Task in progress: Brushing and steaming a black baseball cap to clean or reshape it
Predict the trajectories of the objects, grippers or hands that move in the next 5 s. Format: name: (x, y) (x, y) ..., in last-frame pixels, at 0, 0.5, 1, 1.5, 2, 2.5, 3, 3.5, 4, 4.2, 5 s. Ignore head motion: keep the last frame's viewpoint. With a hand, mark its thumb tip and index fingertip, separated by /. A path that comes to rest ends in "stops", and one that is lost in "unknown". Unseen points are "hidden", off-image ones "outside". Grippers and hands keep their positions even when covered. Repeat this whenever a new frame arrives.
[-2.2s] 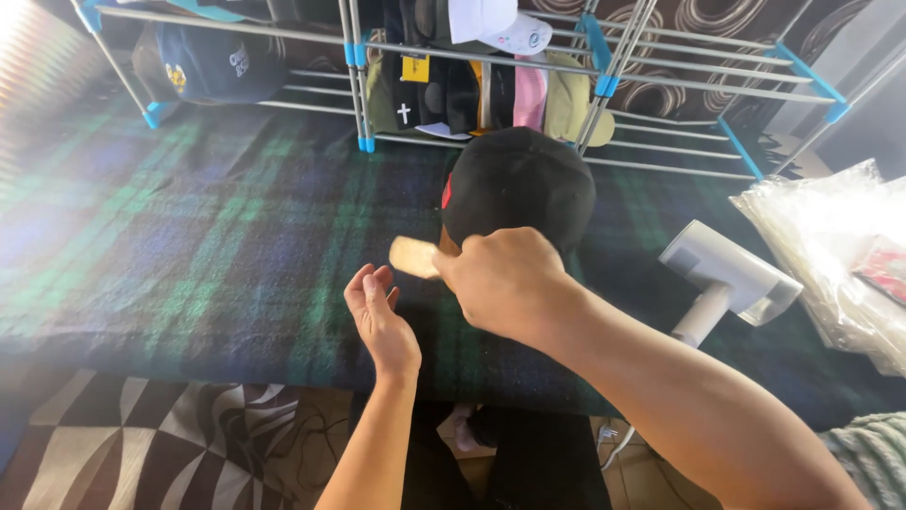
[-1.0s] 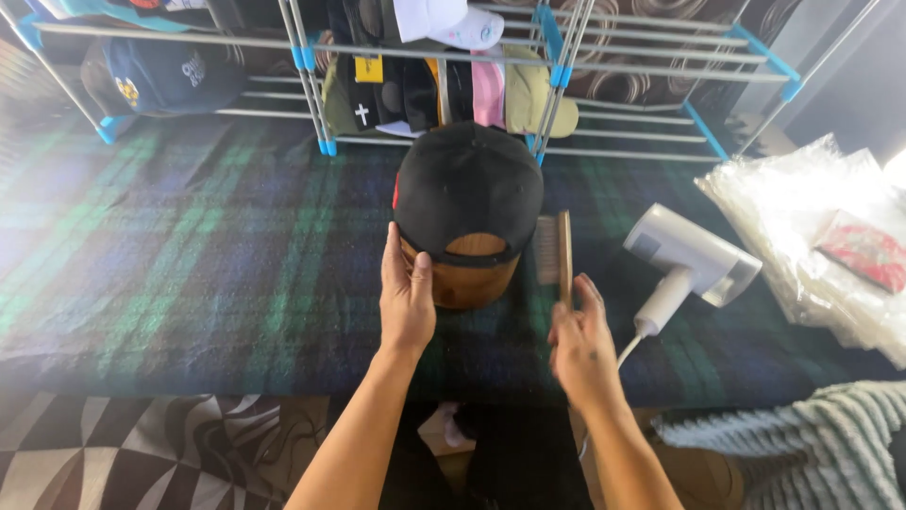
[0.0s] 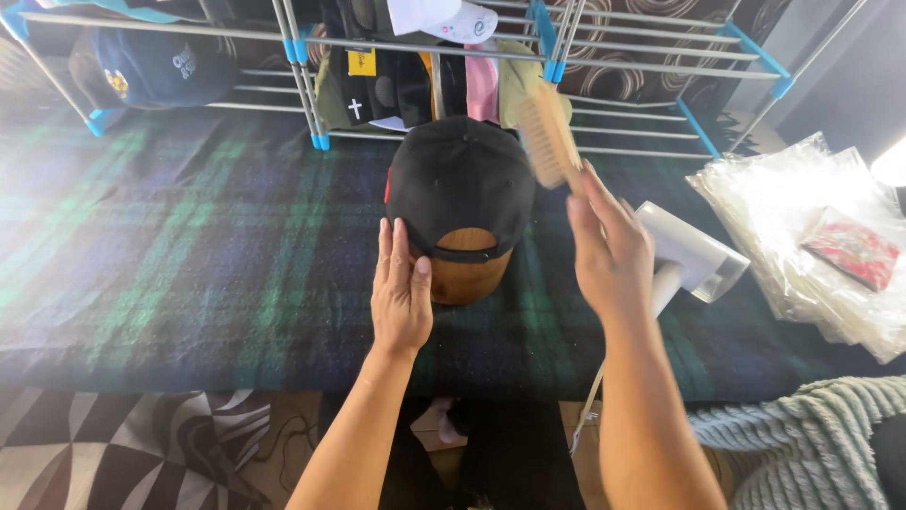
wooden bristle brush: (558, 146) (579, 157) (534, 269) (545, 191) (547, 220) (566, 152) (569, 196) (547, 228) (566, 251) (545, 231) (545, 189)
right hand: (578, 206)/(585, 176) (583, 219)/(590, 186) (525, 308)/(543, 285) (556, 208)/(556, 197) (564, 250)/(565, 231) (571, 151)/(559, 129) (581, 236)/(580, 214) (529, 287)/(553, 251) (553, 296)/(576, 266) (528, 283)/(551, 252) (558, 211)/(553, 196)

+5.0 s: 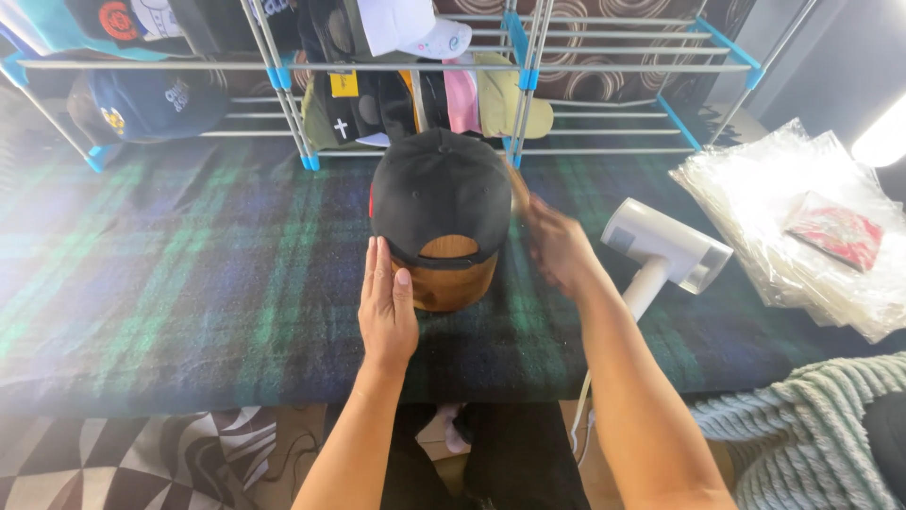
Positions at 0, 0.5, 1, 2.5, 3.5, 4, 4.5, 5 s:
wooden bristle brush: (520, 194) (528, 195) (524, 223) (478, 120) (503, 227) (452, 164) (399, 212) (422, 132)
left hand: (402, 272)/(380, 237) (400, 271)/(379, 236) (395, 273)/(376, 239) (396, 274)/(378, 240) (392, 275)/(376, 243) (357, 269)/(362, 244) (323, 274)/(344, 247) (310, 279)/(319, 257)
right hand: (533, 214)/(528, 200) (541, 216)/(541, 199) (533, 260)/(538, 239) (557, 143)/(543, 126) (499, 293)/(508, 257) (475, 218)/(472, 178) (453, 265)/(419, 228) (454, 156)/(449, 142)

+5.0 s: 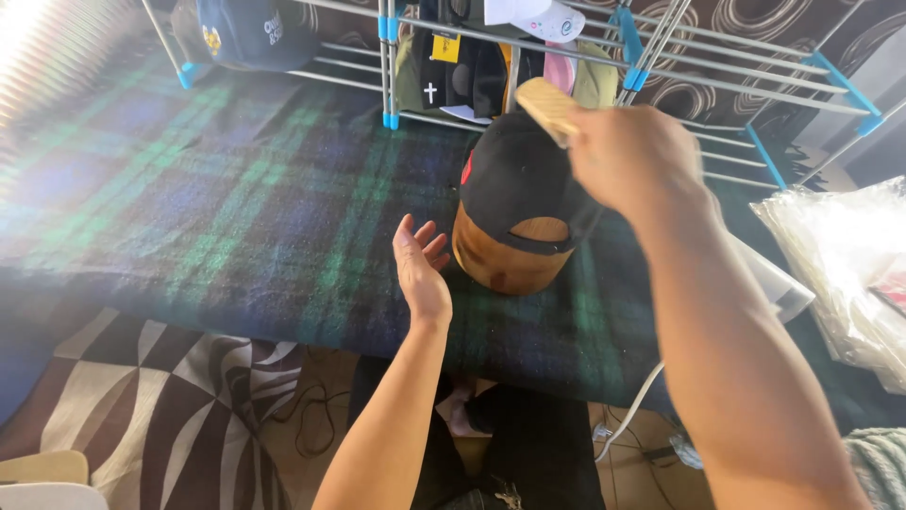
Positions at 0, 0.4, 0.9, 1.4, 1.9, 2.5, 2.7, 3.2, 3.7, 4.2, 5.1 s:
wooden bristle brush: (553, 112) (447, 256) (441, 159) (569, 140) (533, 200) (478, 120) (452, 251) (636, 240) (618, 160) (680, 168) (635, 160)
left hand: (399, 235)/(405, 216) (362, 255)/(350, 236) (368, 252)/(361, 231) (371, 253)/(371, 229) (371, 251)/(374, 227) (370, 252)/(371, 228) (366, 254)/(363, 232) (412, 240)/(401, 217) (507, 260)/(484, 213) (499, 257)/(483, 213) (498, 255)/(481, 213)
right hand: (583, 142)/(575, 128) (488, 278)/(498, 286) (466, 198)/(469, 205) (592, 195)/(604, 186) (553, 264)/(558, 248) (496, 154)/(499, 158) (482, 274)/(486, 284) (630, 289)/(644, 264) (634, 227)/(641, 194) (665, 231)/(668, 210) (642, 196)/(645, 176)

